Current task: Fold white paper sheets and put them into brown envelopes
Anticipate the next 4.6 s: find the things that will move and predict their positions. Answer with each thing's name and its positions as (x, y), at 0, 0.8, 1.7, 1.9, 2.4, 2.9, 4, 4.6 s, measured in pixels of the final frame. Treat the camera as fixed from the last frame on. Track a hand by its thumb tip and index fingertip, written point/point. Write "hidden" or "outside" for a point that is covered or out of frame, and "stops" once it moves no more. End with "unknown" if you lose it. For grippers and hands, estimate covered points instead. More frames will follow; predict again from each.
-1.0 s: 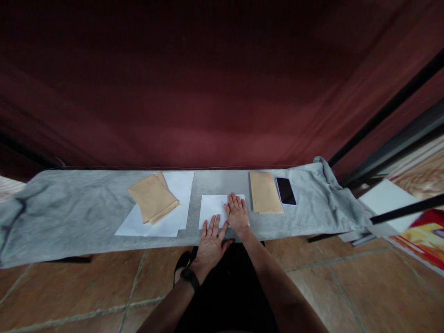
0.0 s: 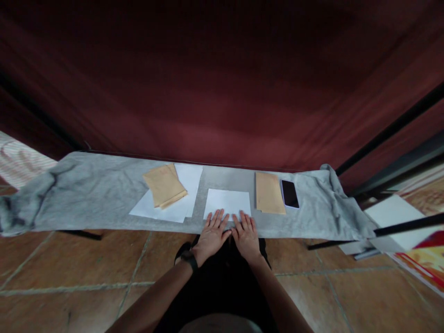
left hand: (229, 231)/(230, 216) (235, 203)/(235, 193) (221, 222)/(222, 209) stops
right hand: (234, 229)/(234, 216) (234, 228)/(234, 215) (240, 229)/(244, 216) (236, 221)/(238, 211) (228, 210)/(229, 199) (233, 205)/(232, 197) (234, 205)/(240, 195) (237, 219)/(240, 207)

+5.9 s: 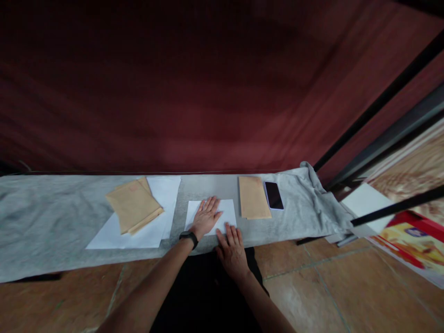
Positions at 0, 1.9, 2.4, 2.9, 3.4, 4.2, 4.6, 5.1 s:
folded white paper sheet: (211, 216) (210, 218) (207, 223) (213, 207) (207, 215) (209, 218) stops
left hand: (220, 213)/(220, 201) (190, 222)/(189, 221) (192, 234)/(187, 233) (201, 228)/(200, 223) (192, 228)/(188, 227) (195, 239)/(189, 236) (225, 224)/(229, 215) (213, 206)/(214, 196)
right hand: (218, 247)/(217, 231) (225, 234)/(229, 219) (219, 236)/(211, 223) (223, 217)/(217, 216) (221, 216)/(219, 215) (229, 240)/(216, 227) (224, 245)/(215, 231) (222, 246)/(214, 230)

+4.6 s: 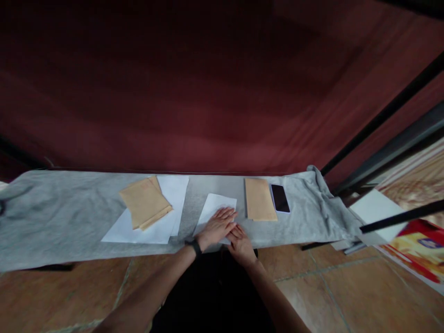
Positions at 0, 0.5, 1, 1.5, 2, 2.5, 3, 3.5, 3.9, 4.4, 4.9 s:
folded white paper sheet: (217, 216) (217, 217) (217, 216) (208, 218) (214, 214) (214, 216) (214, 215) (214, 215) (214, 215) (214, 221) (206, 226)
left hand: (232, 223)/(235, 215) (220, 206)/(221, 196) (198, 227)/(204, 220) (201, 227)/(199, 220) (204, 216)/(206, 212) (218, 215)/(215, 204) (207, 215)/(204, 203) (206, 215)/(200, 203) (202, 213)/(201, 201) (201, 209)/(204, 207) unknown
right hand: (230, 244)/(222, 230) (228, 245)/(221, 230) (228, 241)/(222, 230) (207, 247)/(198, 235) (223, 217)/(220, 206) (220, 219)/(220, 206) (211, 212)/(213, 202) (225, 214)/(232, 203) (228, 229)/(232, 215) (226, 241)/(227, 226) (227, 241)/(217, 228)

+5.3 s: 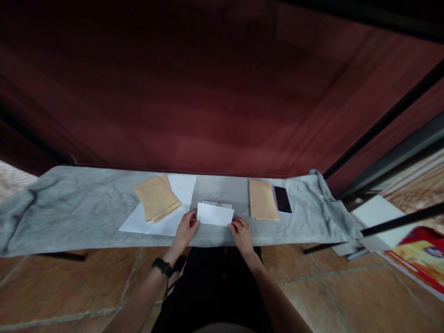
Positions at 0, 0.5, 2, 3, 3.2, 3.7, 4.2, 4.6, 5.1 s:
left hand: (198, 221)/(197, 215) (202, 218)/(201, 209) (219, 225)/(221, 213) (228, 219)/(233, 212) (229, 214)/(234, 207) (228, 206)/(230, 196) (212, 200)/(210, 191) (224, 235)/(226, 222) (224, 237)/(227, 223)
right hand: (232, 225)/(228, 226) (234, 221)/(231, 221) (225, 216)/(226, 205) (227, 235)/(224, 225) (227, 235)/(224, 225) (227, 235)/(223, 224) (227, 235)/(223, 224) (229, 231)/(224, 222) (225, 216)/(224, 206)

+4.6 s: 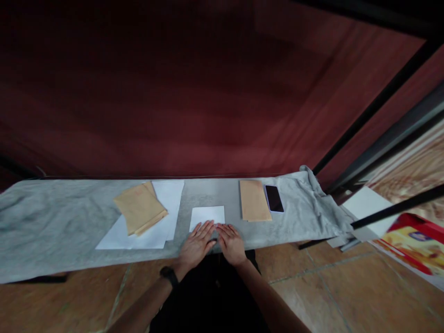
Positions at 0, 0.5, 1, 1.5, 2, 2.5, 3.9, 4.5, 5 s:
left hand: (215, 242)/(217, 227) (215, 244)/(218, 228) (203, 235)/(206, 225) (202, 232)/(210, 227) (200, 212)/(204, 208) (195, 221)/(197, 210) (207, 229)/(202, 213) (216, 241)/(217, 225) (212, 222)/(210, 209)
right hand: (220, 237)/(215, 228) (216, 221)/(215, 210) (223, 219)/(225, 208) (227, 222)/(223, 216) (224, 219)/(221, 221) (224, 222)/(228, 212) (221, 227)/(227, 213) (223, 228)/(225, 214) (221, 228)/(223, 215)

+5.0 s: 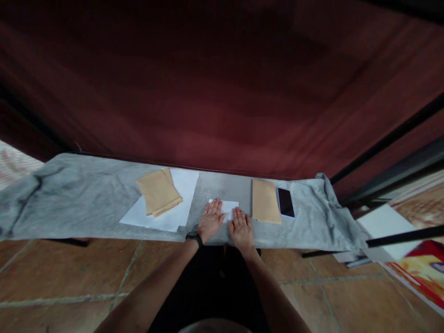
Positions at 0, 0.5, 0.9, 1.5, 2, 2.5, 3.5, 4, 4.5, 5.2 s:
left hand: (223, 215)/(222, 203) (218, 214)/(217, 201) (220, 214)/(216, 201) (223, 216)/(215, 201) (210, 212)/(208, 202) (224, 225)/(226, 214) (217, 235)/(218, 221) (224, 223)/(223, 211) (222, 215)/(218, 203) (218, 206)/(221, 199)
right hand: (231, 223)/(234, 211) (224, 219)/(225, 208) (229, 212)/(233, 202) (226, 230)/(227, 217) (230, 231)/(235, 218) (231, 231)/(236, 218) (220, 218)/(221, 207) (229, 215)/(234, 204) (231, 218)/(237, 206) (233, 226)/(239, 214)

